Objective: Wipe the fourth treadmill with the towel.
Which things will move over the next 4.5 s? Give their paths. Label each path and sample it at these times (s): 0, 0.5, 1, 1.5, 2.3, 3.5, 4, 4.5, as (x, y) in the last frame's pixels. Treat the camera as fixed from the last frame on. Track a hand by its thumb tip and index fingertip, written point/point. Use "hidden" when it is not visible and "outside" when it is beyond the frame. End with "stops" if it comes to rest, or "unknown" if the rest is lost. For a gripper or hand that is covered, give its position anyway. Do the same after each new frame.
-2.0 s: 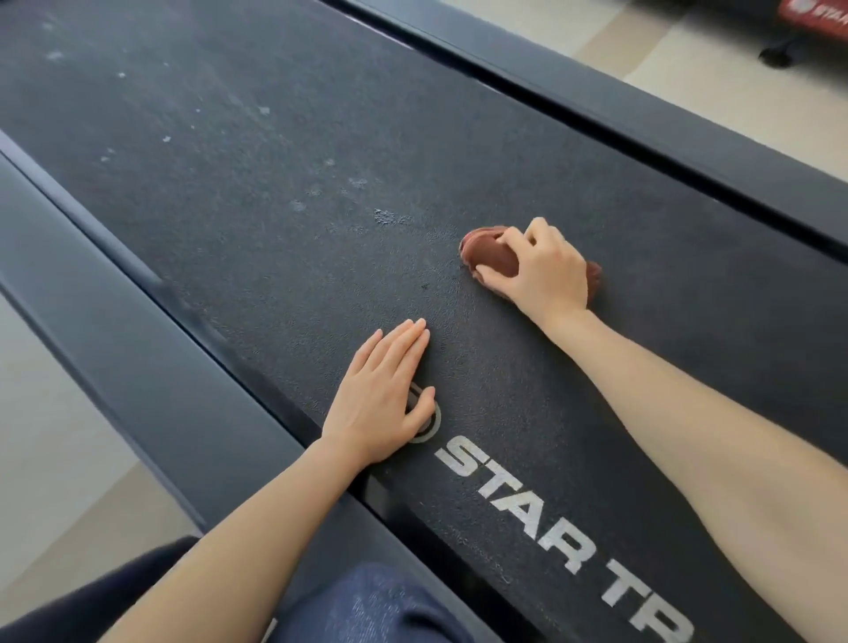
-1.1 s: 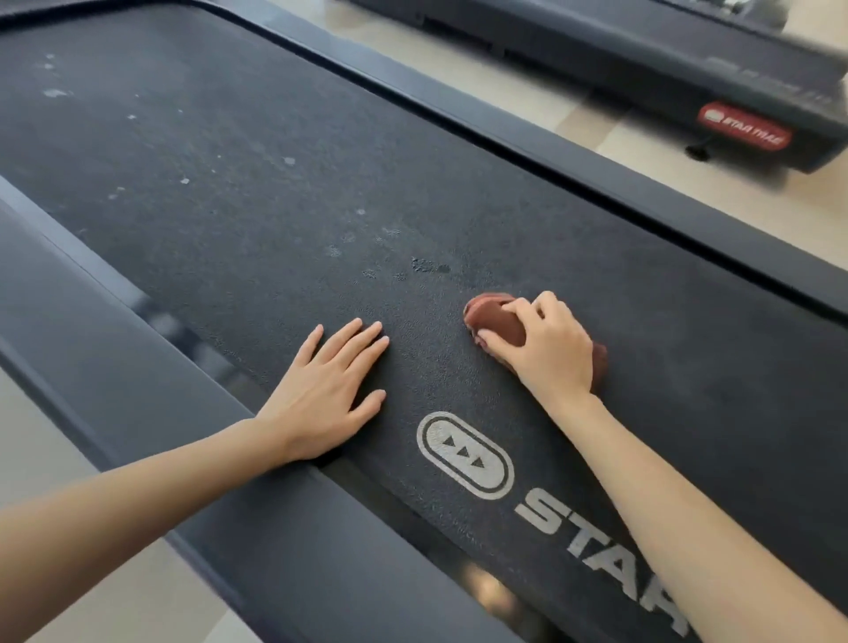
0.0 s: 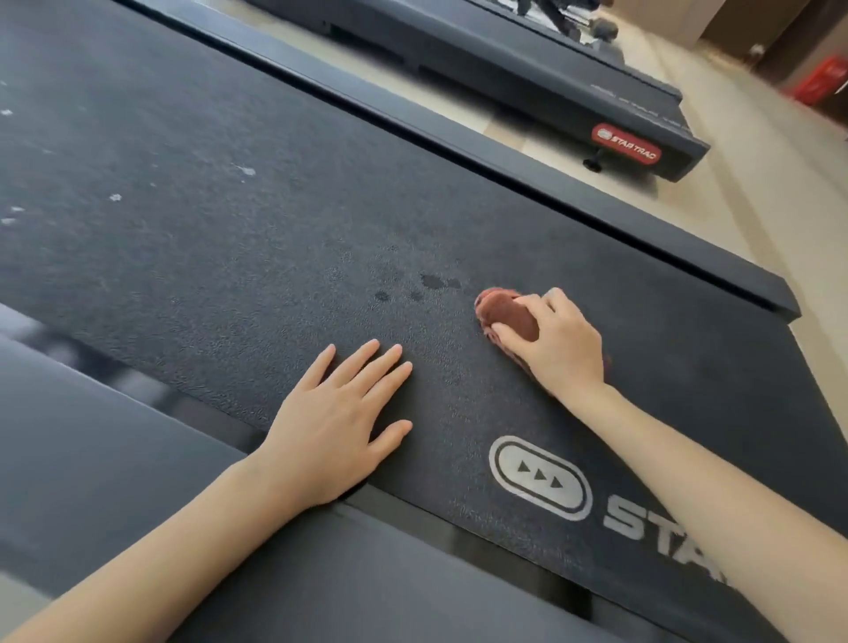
brown folded towel: (538, 335) (444, 332) (471, 263) (432, 365) (363, 383) (280, 303) (305, 170) (227, 253)
left hand: (412, 411)/(414, 344) (315, 386)/(316, 325) (312, 388)/(314, 325) (246, 378)/(248, 305) (191, 350)/(164, 284) (144, 325)/(143, 267) (94, 287)/(121, 240) (101, 309)/(105, 253)
right hand: (496, 325)/(515, 307) (397, 337)/(411, 308) (442, 243)/(468, 233) (394, 381)/(407, 342) (332, 405)/(336, 361) (230, 311)/(252, 279) (264, 151)/(285, 134) (175, 279)/(185, 248)

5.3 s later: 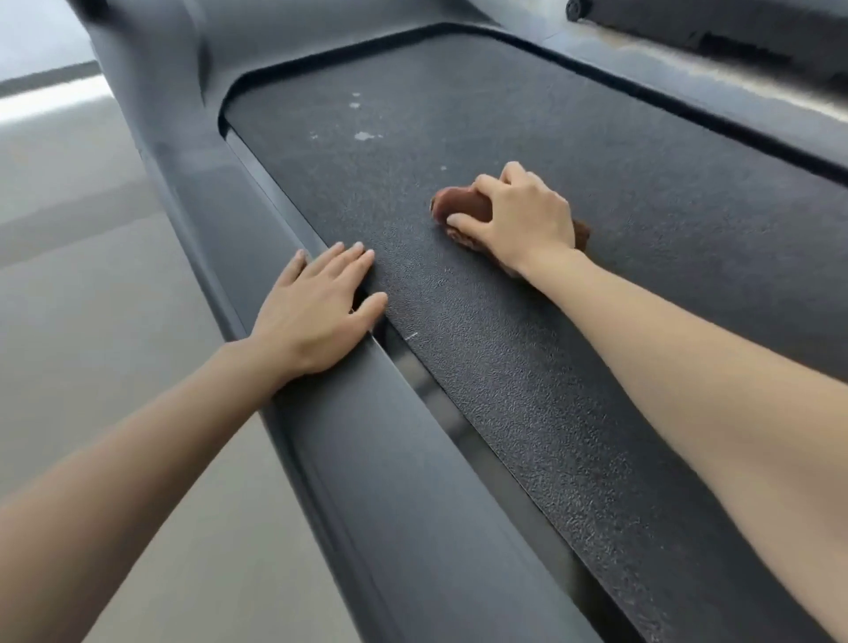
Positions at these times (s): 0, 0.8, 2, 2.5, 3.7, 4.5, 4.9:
brown folded towel: (506, 228) (469, 242) (587, 195) (553, 202) (469, 169) (378, 164) (359, 169)
left hand: (386, 292)/(374, 244) (393, 252)/(391, 209) (437, 284)/(448, 230) (380, 261)/(395, 217) (327, 185)/(345, 154) (298, 176)/(316, 148) (273, 158)/(293, 132)
right hand: (449, 213)/(476, 191) (420, 235)/(442, 211) (538, 182)/(565, 169) (507, 196)/(527, 177) (435, 150)/(465, 138) (341, 164)/(361, 145) (322, 177)/(341, 159)

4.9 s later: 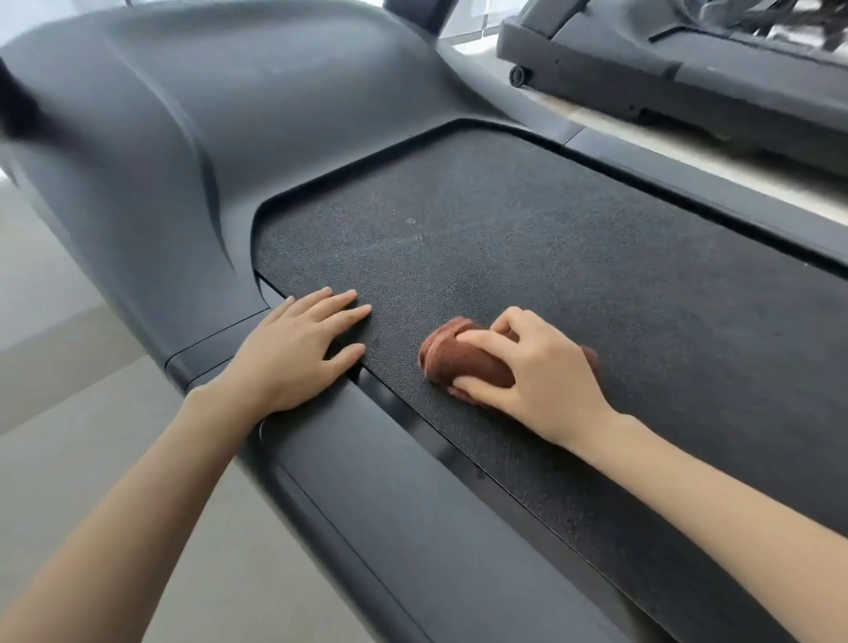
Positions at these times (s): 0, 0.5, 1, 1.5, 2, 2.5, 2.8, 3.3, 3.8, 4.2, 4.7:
brown folded towel: (504, 363) (454, 223) (420, 321) (386, 202) (340, 249) (416, 356) (313, 277) (479, 417) (579, 357) (484, 293) (521, 265)
left hand: (361, 341)/(373, 297) (353, 323)/(355, 279) (318, 304)/(316, 264) (292, 289)/(297, 256) (268, 284)/(243, 245) (223, 268)/(214, 233) (226, 277)/(224, 238) (285, 308)/(275, 270) (397, 318)/(387, 272) stops
right hand: (457, 378)/(463, 341) (412, 216)/(429, 197) (374, 333)/(388, 305) (345, 195)/(362, 176) (309, 267)/(305, 240) (379, 384)/(369, 350) (268, 293)/(271, 263) (439, 455)/(430, 410) (530, 363)/(542, 333) (439, 290)/(460, 267) (481, 250)/(502, 231)

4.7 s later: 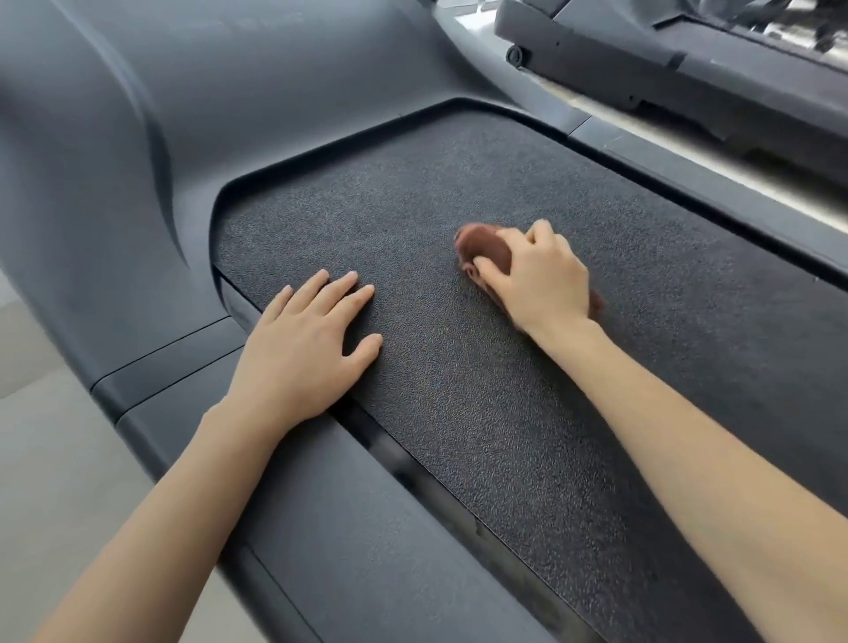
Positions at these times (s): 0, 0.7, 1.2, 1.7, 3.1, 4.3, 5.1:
brown folded towel: (523, 272) (456, 211) (369, 216) (434, 151) (477, 448) hidden hidden
left hand: (379, 332)/(373, 277) (317, 296)/(318, 244) (312, 289)/(332, 245) (319, 241)/(339, 207) (368, 389)/(382, 329) unknown
right hand: (480, 253)/(503, 231) (417, 197)/(435, 177) (326, 227)/(334, 196) (410, 118)/(432, 125) (423, 453)/(452, 406) unknown

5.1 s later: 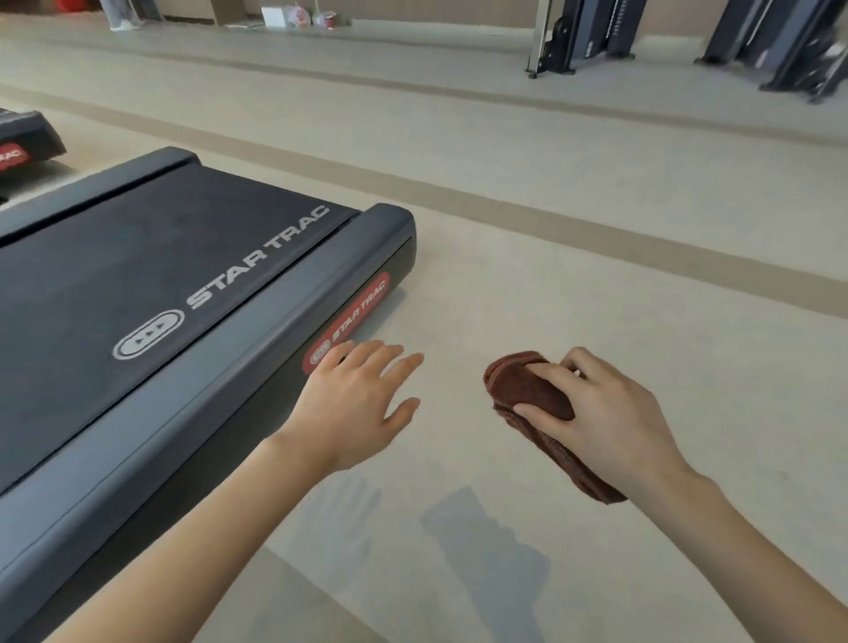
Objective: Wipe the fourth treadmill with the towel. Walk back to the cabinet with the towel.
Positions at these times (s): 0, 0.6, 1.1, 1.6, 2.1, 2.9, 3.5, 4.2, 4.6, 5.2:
brown folded towel: (562, 422) (704, 238) hidden hidden hidden hidden outside outside outside outside
left hand: (419, 394)/(421, 347) (536, 215)/(541, 186) unknown
right hand: (516, 407)/(529, 376) (638, 210)/(653, 199) unknown

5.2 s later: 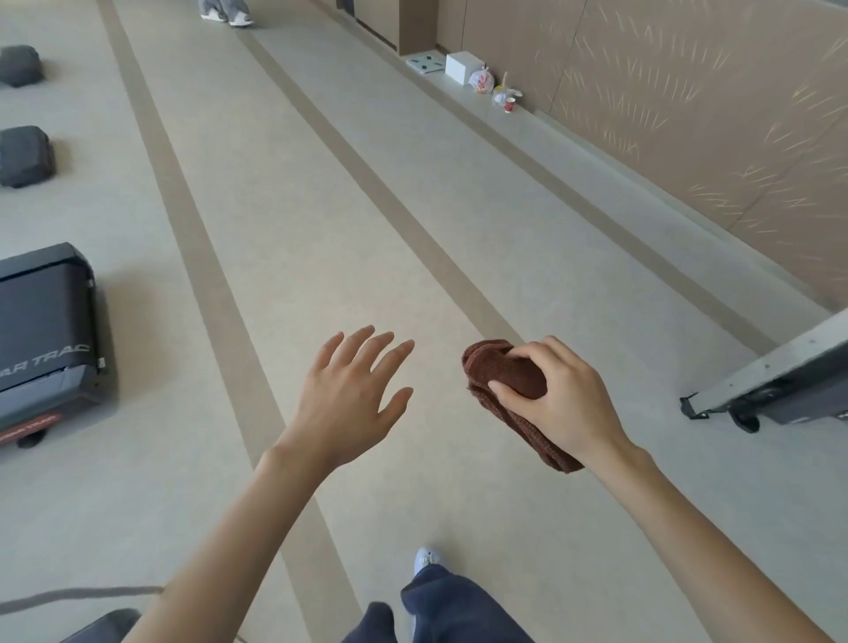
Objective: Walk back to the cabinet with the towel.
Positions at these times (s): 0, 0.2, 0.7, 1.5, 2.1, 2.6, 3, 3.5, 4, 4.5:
brown folded towel: (530, 402) (533, 350) (495, 227) (467, 131) (456, 50) (414, 20) (402, 8) outside outside outside
left hand: (404, 389)/(402, 344) (425, 341)/(424, 306) (416, 224)/(417, 204) (407, 131)/(408, 121) (412, 41)/(409, 46) (381, 19)/(380, 27) (372, 6)/(372, 15) outside outside outside
right hand: (493, 385)/(506, 361) (500, 337)/(512, 318) (471, 217)/(482, 208) (450, 125)/(459, 122) (442, 46)/(449, 43) (403, 16)/(409, 15) (392, 3)/(398, 5) outside outside outside

